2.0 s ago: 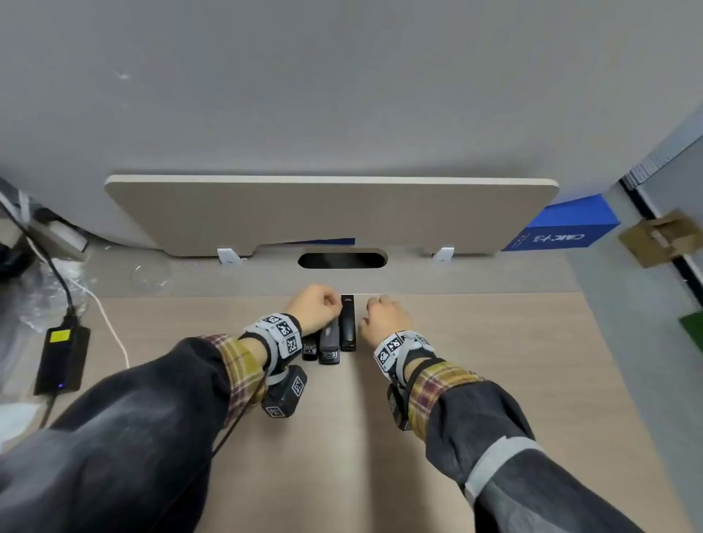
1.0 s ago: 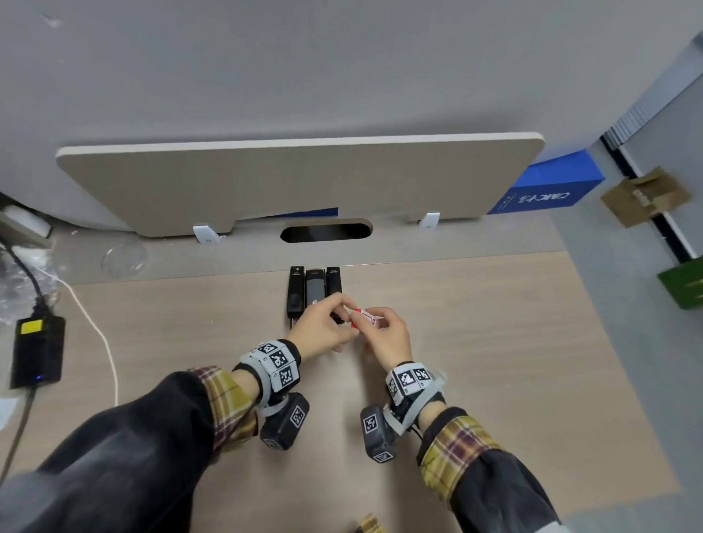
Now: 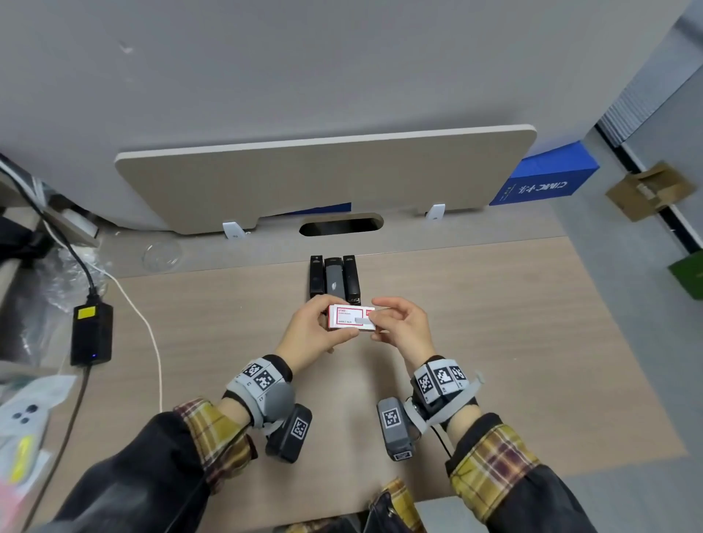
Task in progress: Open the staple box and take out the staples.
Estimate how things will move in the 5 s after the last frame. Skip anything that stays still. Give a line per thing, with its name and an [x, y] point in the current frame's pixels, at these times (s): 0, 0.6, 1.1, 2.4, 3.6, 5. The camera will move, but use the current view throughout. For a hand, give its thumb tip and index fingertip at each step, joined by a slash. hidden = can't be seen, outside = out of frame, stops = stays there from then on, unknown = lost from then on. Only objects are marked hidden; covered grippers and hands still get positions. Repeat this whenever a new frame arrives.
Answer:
red and white staple box sleeve: [351, 318] [363, 311] [372, 313] [398, 310] [396, 299] [408, 309]
staple box inner tray: hidden [335, 313] [343, 313] [383, 315] [380, 296] [385, 305]
left hand: [355, 332]/[350, 308] [335, 315]/[339, 305] [333, 310]/[347, 305] [377, 310]/[381, 303] [372, 293]/[387, 298] [377, 309]/[383, 305]
right hand: [372, 316]/[373, 306] [373, 316]/[373, 301] [374, 315]/[387, 288] [405, 309]/[401, 289] [399, 301]/[391, 289] [410, 310]/[406, 298]

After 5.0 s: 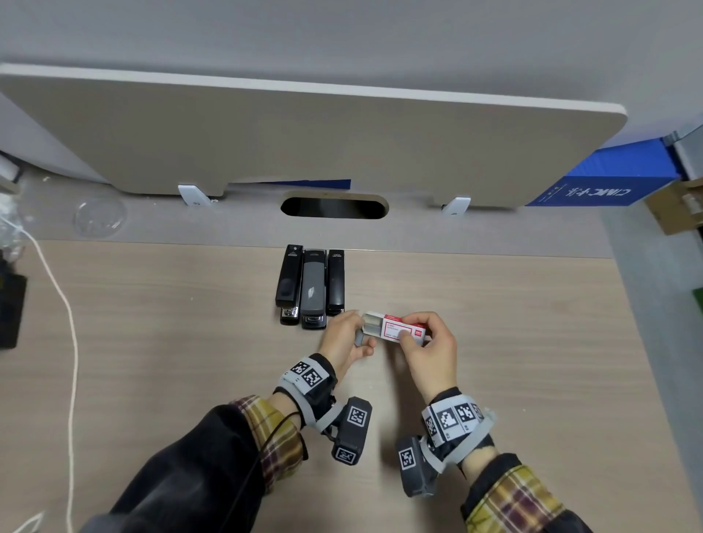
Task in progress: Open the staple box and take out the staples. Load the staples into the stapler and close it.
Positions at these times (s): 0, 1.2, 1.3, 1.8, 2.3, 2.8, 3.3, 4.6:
red and white staple box sleeve: [403, 330] [425, 328] [429, 329] [455, 336] stops
staple box inner tray: [373, 324] [387, 326] [394, 325] [398, 322] [397, 324] stops
black stapler: [336, 281] [336, 281] [336, 281] [336, 281] [336, 281] [339, 277] [367, 263] [312, 268]
silver staple strip: [359, 335] hidden hidden hidden [366, 313] stops
left hand: [363, 327]/[371, 324] [378, 318]/[372, 329] [385, 318]/[382, 327] [373, 328]/[376, 303] [349, 333]/[367, 337] [300, 307]/[320, 317] [364, 267]/[356, 234] [307, 253]/[309, 256]
right hand: [405, 338]/[403, 324] [421, 327]/[423, 306] [399, 338]/[400, 310] [409, 326]/[413, 324] [377, 299]/[373, 289] [337, 289]/[339, 270] [383, 263]/[381, 250] [399, 279]/[391, 284]

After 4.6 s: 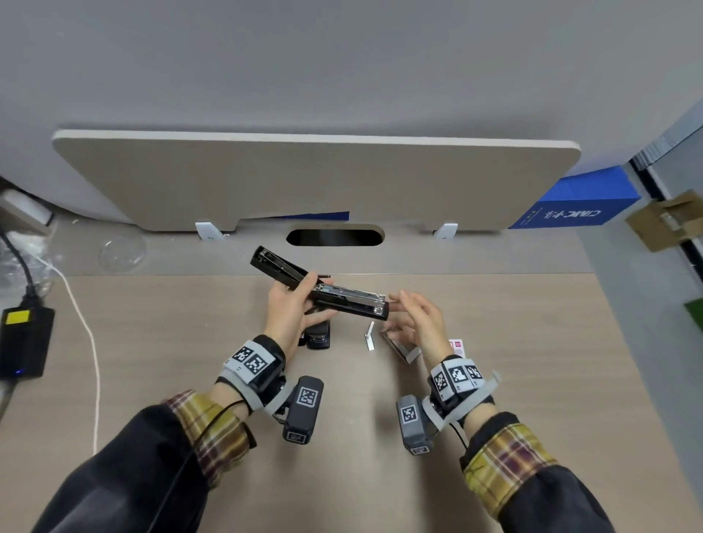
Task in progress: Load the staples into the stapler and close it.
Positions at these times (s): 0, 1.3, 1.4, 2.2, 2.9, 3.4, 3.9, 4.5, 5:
black stapler: [319, 290] [311, 297] [314, 297] [322, 297] [323, 296] [320, 291] [326, 291] [337, 300] [325, 293]
silver staple strip: [370, 329] [383, 332] [383, 332] [362, 301] [374, 303] [376, 293] [378, 283] [358, 286] [369, 291]
left hand: [314, 276]/[315, 279] [309, 283]/[309, 286] [313, 285]/[311, 286] [326, 285]/[324, 284] [327, 285]/[322, 282] [323, 278]/[317, 275] [328, 279]/[325, 278] [347, 288]/[347, 289] [336, 282]/[337, 282]
right hand: [397, 296]/[390, 302] [390, 319]/[391, 317] [396, 306]/[396, 302] [369, 301]/[363, 297] [391, 296]/[380, 291] [384, 304]/[380, 303] [389, 283]/[379, 279] [359, 290]/[355, 283] [368, 296]/[366, 293]

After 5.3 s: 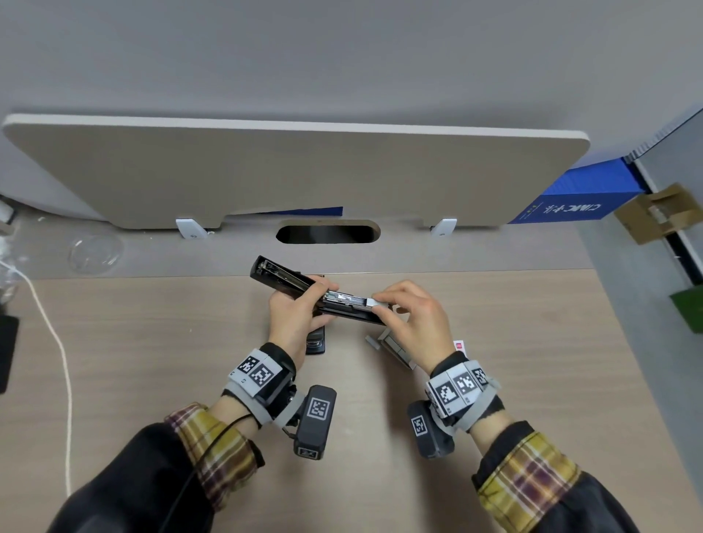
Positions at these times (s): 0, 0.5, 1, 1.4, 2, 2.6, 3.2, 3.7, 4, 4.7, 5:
black stapler: [320, 297] [324, 297] [320, 296] [301, 292] [299, 296] [303, 295] [305, 293] [308, 291] [310, 292] [314, 295] [316, 294]
silver staple strip: [376, 303] [380, 306] [370, 304] [358, 298] [355, 303] [359, 301] [361, 301] [363, 301] [365, 301] hidden hidden
silver staple strip: [371, 342] [371, 342] [371, 342] hidden hidden [367, 336] [400, 285] [390, 281] [383, 276] [366, 286] [358, 290]
left hand: [326, 283]/[327, 281] [332, 282]/[335, 284] [329, 281]/[334, 284] [309, 278]/[314, 281] [308, 282]/[308, 284] [311, 281]/[312, 280] [313, 279]/[316, 281] [317, 278]/[318, 281] [319, 278]/[320, 282] [324, 281]/[324, 282] [326, 282]/[325, 283]
right hand: [373, 305]/[371, 300] [380, 312]/[377, 303] [373, 300]/[372, 296] [368, 333]/[376, 332] [363, 334]/[371, 331] [368, 337]/[374, 334] [397, 290]/[390, 278] [388, 287]/[382, 276] [380, 281]/[376, 268] [362, 290]/[361, 279] [353, 296]/[353, 287]

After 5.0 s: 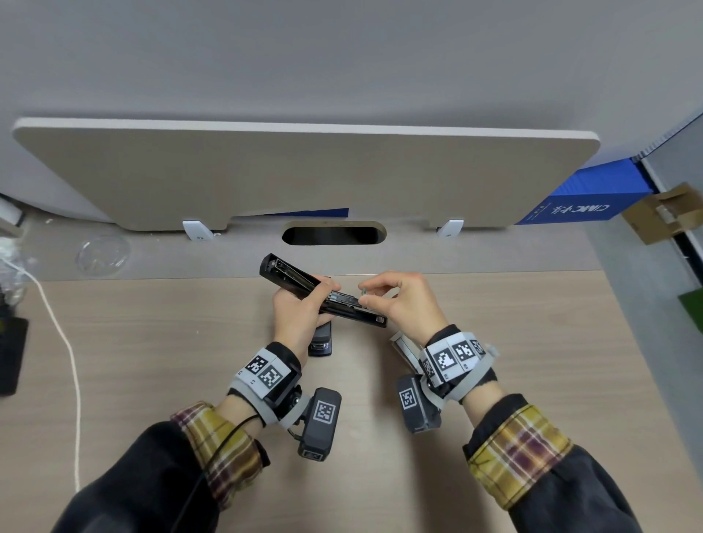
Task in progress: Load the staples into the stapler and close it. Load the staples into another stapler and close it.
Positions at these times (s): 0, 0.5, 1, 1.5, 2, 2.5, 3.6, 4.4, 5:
black stapler: [323, 297] [322, 298] [324, 297] [323, 297] [346, 292] [369, 283] [359, 282] [341, 295] [341, 295]
left hand: [333, 284]/[332, 285] [334, 285]/[332, 285] [336, 285]/[334, 284] [335, 283]/[335, 284] [345, 268]/[335, 274] [368, 275]/[351, 281] [324, 260]/[327, 257] [296, 281]/[304, 280] [296, 283]/[303, 284]
right hand: [360, 298]/[361, 289] [362, 299]/[362, 290] [354, 303]/[352, 296] [360, 298]/[362, 296] [371, 298]/[372, 289] [386, 275]/[375, 282] [366, 291]/[380, 307] [345, 309]/[362, 310] [346, 313]/[363, 314]

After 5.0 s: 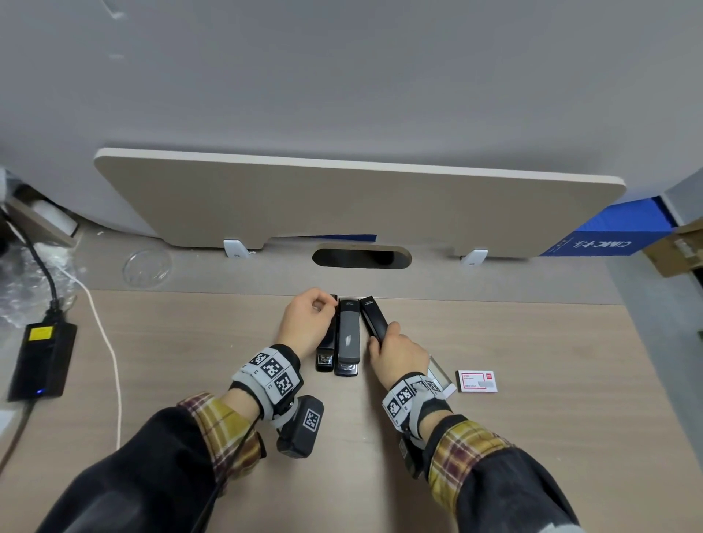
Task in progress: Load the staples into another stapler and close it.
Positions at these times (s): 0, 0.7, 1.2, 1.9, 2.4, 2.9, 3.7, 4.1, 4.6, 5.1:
black stapler: [375, 320] [390, 344] stops
gray stapler: [348, 336] [344, 337] [355, 342] [409, 321] [378, 324] [390, 333] [396, 398] [395, 399] [392, 401] [396, 407]
black stapler: [327, 341] [312, 331] [308, 341] hidden hidden hidden [310, 334] stops
left hand: [329, 305]/[337, 306] [319, 324]/[307, 306] [321, 293]/[316, 290] [402, 316]/[386, 298] [358, 256]/[356, 263] [349, 269]/[349, 277] [354, 365]/[359, 347] [351, 363]/[354, 344] [352, 361]/[355, 346] [359, 363]/[351, 353]
right hand: [374, 336]/[390, 337] [335, 344]/[358, 325] [366, 329]/[374, 337] [399, 308]/[419, 320] [405, 335]/[408, 330] [417, 347]/[424, 343] [439, 404]/[432, 403] [431, 369]/[435, 371] [438, 377]/[441, 379] [447, 381]/[449, 384]

